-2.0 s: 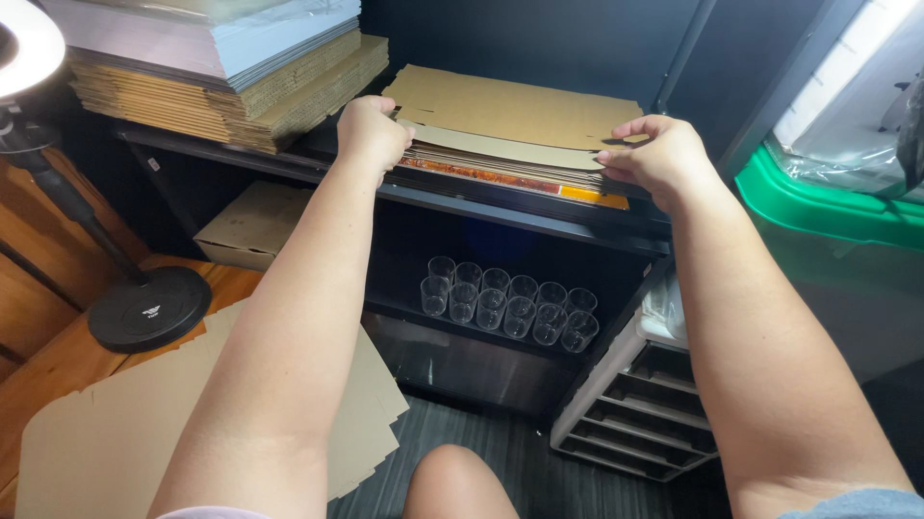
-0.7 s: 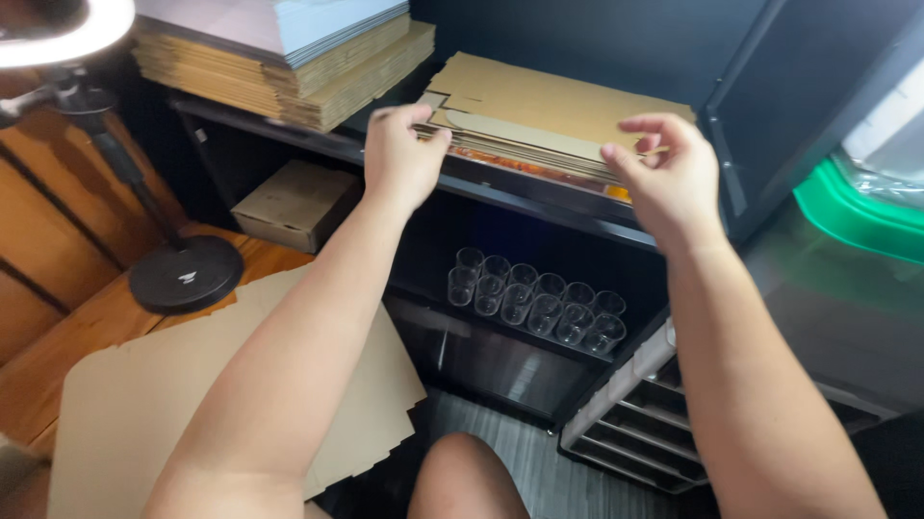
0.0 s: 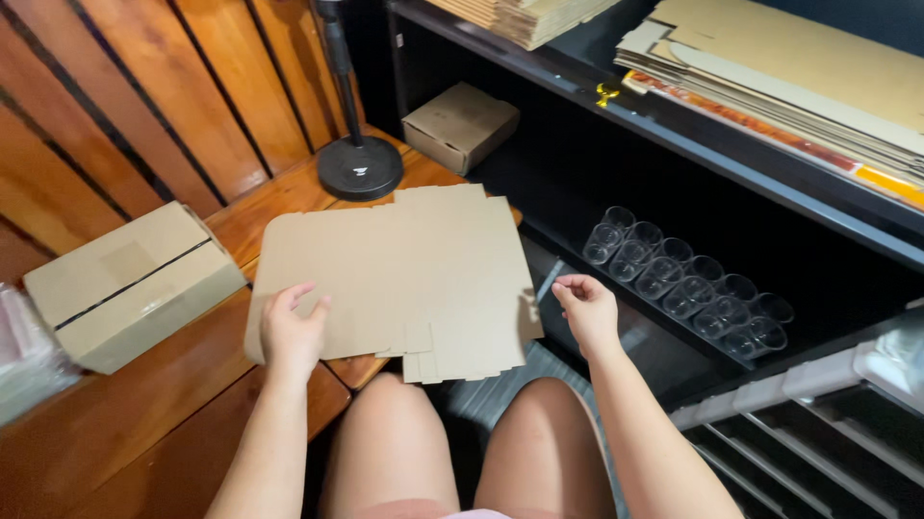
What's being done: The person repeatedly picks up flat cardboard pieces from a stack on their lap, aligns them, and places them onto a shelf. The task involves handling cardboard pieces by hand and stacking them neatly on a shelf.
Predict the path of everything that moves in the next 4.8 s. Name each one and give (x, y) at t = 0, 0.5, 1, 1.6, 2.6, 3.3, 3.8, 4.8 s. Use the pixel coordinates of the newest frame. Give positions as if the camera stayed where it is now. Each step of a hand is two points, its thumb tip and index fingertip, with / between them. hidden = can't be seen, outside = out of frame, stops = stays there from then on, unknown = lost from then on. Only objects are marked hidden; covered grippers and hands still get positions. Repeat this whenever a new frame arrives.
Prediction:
flat brown cardboard box blank: (404, 281) (387, 283) (385, 284) (384, 284) (393, 281) stops
left hand: (328, 299)/(310, 286) (297, 355)/(274, 336) (297, 363)/(275, 338) (295, 352)/(272, 338) (285, 341)/(264, 324) (288, 341)/(265, 325) (289, 340)/(262, 325) (280, 326)/(261, 315)
right hand: (556, 287)/(560, 282) (529, 313)/(537, 310) (526, 319)/(533, 312) stops

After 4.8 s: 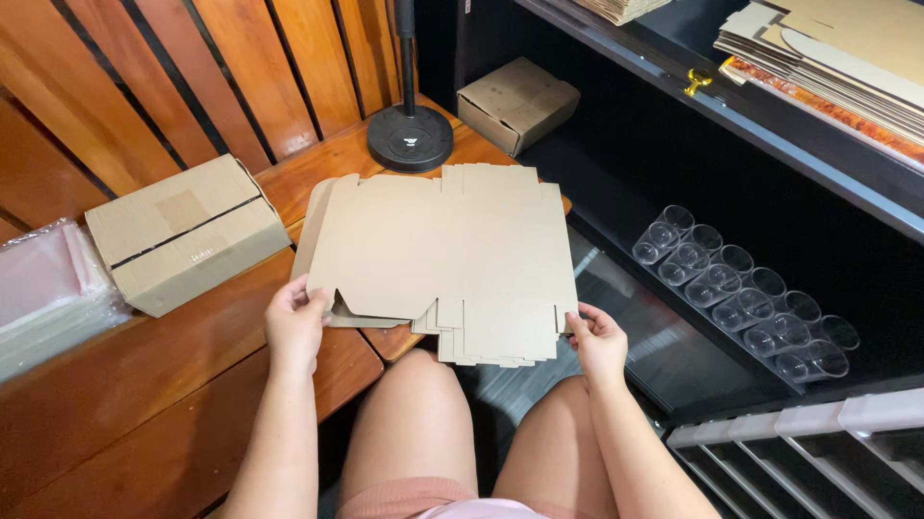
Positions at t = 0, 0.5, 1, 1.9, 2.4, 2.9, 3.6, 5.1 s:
flat brown cardboard box blank: (450, 257) (459, 249) (512, 234) (524, 260) (529, 259) (519, 216) (482, 196) (691, 158)
left hand: (327, 291)/(309, 279) (365, 199)/(382, 185) (485, 270)/(474, 257) (474, 279)/(457, 265) (496, 271)/(481, 257) (503, 255)/(479, 230) (516, 249)/(479, 225) (502, 190)/(498, 166)
right hand: (569, 315)/(576, 306) (570, 312)/(577, 301) (571, 312)/(576, 301) (571, 314)/(574, 310) (581, 313)/(584, 309) (621, 307)/(596, 296) (548, 291)/(563, 285) (918, 296)/outside

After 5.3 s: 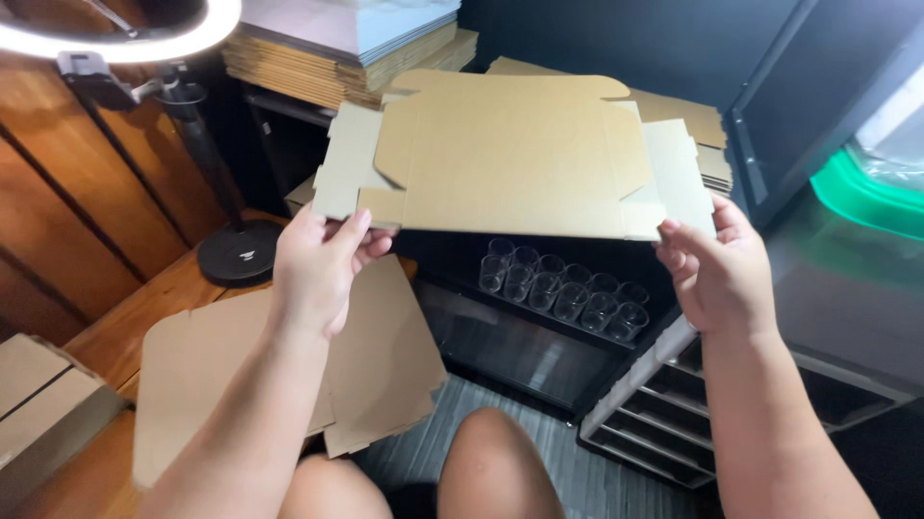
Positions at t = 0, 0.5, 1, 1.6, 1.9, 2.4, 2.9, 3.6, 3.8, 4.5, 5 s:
flat brown cardboard box blank: (513, 159) (575, 90) (583, 104) (581, 115) (584, 111) (573, 109) stops
flat brown cardboard box blank: (332, 368) (332, 368) (332, 368) (332, 368) (332, 368) (332, 368) (332, 368) (289, 357) (285, 357) stops
left hand: (365, 211)/(369, 201) (458, 97)/(448, 98) (479, 97)/(464, 99) (483, 110)/(463, 112) (494, 110)/(455, 110) (455, 134)/(417, 117) (309, 331)/(296, 319) (271, 405)/(255, 392) stops
right hand: (667, 223)/(685, 197) (713, 152)/(766, 121) (710, 150)/(715, 136) (704, 156)/(709, 149) (708, 160)/(724, 152) (659, 146)/(679, 136) (475, 299)/(474, 286) (441, 348)/(442, 359) (430, 356)/(441, 365) (424, 364)/(436, 367) (425, 364)/(437, 367)

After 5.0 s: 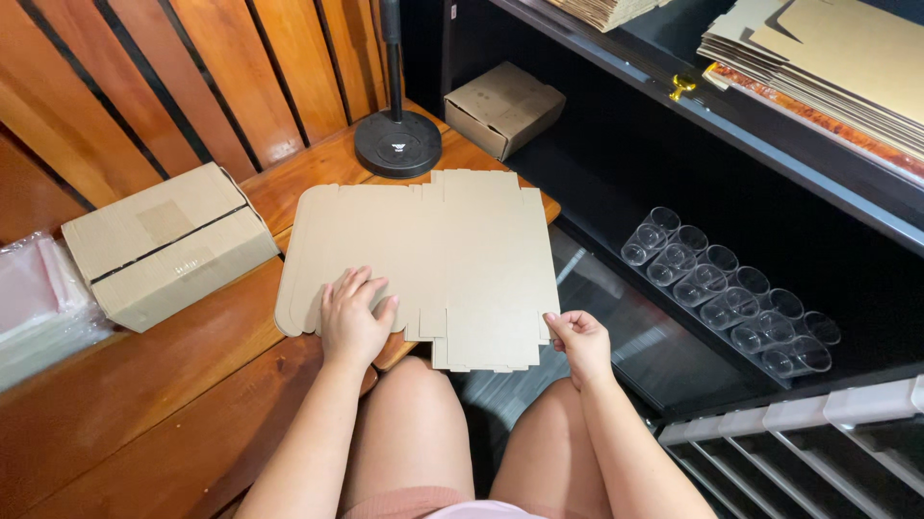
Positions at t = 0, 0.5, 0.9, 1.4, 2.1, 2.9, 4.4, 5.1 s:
flat brown cardboard box blank: (426, 265) (429, 266) (443, 266) (466, 265) (440, 268) (434, 266) (466, 234) (458, 210)
left hand: (396, 301)/(387, 284) (382, 295)/(362, 284) (385, 295)/(367, 283) (402, 305)/(393, 286) (392, 289)/(380, 264) (402, 302)/(393, 280) (411, 226)/(392, 223) (422, 235)/(400, 241)
right hand: (547, 314)/(557, 320) (553, 313)/(562, 320) (580, 308)/(588, 316) (627, 279)/(635, 271) (495, 304)/(507, 289) (497, 306)/(504, 282) (616, 304)/(566, 301) (504, 298)/(524, 271)

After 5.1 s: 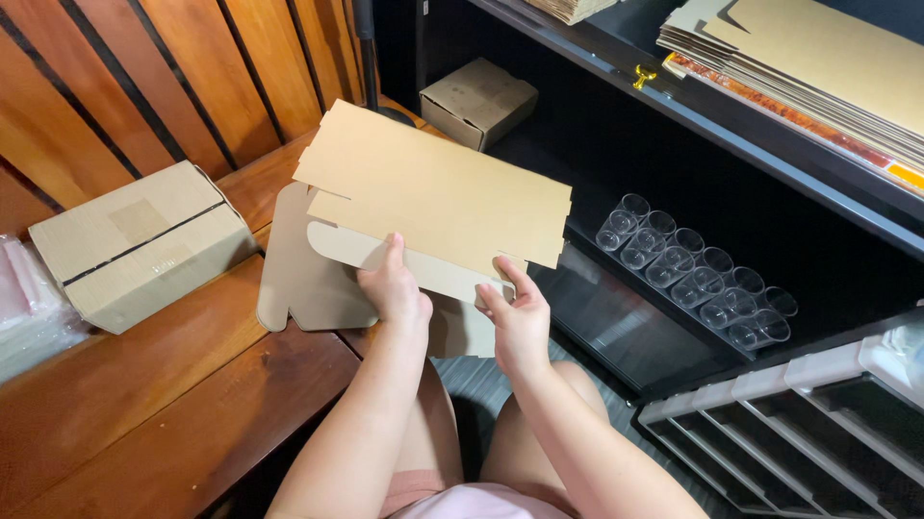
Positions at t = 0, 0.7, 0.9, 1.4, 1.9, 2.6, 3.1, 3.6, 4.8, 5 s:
flat brown cardboard box blank: (433, 199) (456, 205) (473, 190) (705, 74) outside (897, 22) (878, 48) (877, 52) (769, 35) (769, 35)
left hand: (400, 229)/(379, 236) (371, 259)/(349, 223) (379, 257)/(358, 213) (569, 152)/(563, 75) (768, 16)/outside (765, 13)/outside (751, 36)/(735, 2) (742, 49)/(740, 40) (751, 143)/(763, 133) (604, 235)/(614, 235)
right hand: (482, 288)/(501, 261) (531, 282)/(552, 246) (563, 271)/(588, 224) (848, 208)/(906, 145) outside outside outside outside (857, 124)/(874, 109) (695, 192)/(702, 177)

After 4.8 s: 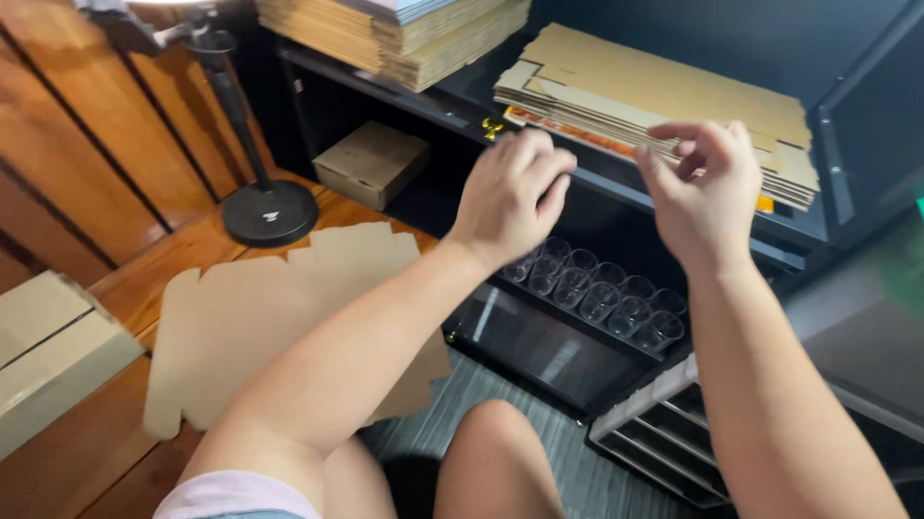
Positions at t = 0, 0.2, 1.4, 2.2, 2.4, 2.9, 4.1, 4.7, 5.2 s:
flat brown cardboard box blank: (296, 317) (296, 317) (298, 326) (297, 326) (295, 327) (295, 326) (303, 324) (297, 319) (325, 307)
left hand: (562, 176)/(567, 167) (470, 273)/(478, 271) (184, 414)/(149, 400) (182, 418)/(141, 409) (176, 419)/(141, 410) (171, 420)/(138, 413) (171, 411)/(145, 408) (158, 363)/(140, 353) (299, 311)/(314, 292)
right hand: (644, 150)/(651, 136) (540, 222)/(542, 208) (436, 345)/(444, 350) (431, 347)/(442, 355) (431, 348)/(442, 353) (433, 348)/(444, 350) (436, 349)/(450, 336) (444, 346)/(450, 329) (447, 344)/(448, 328)

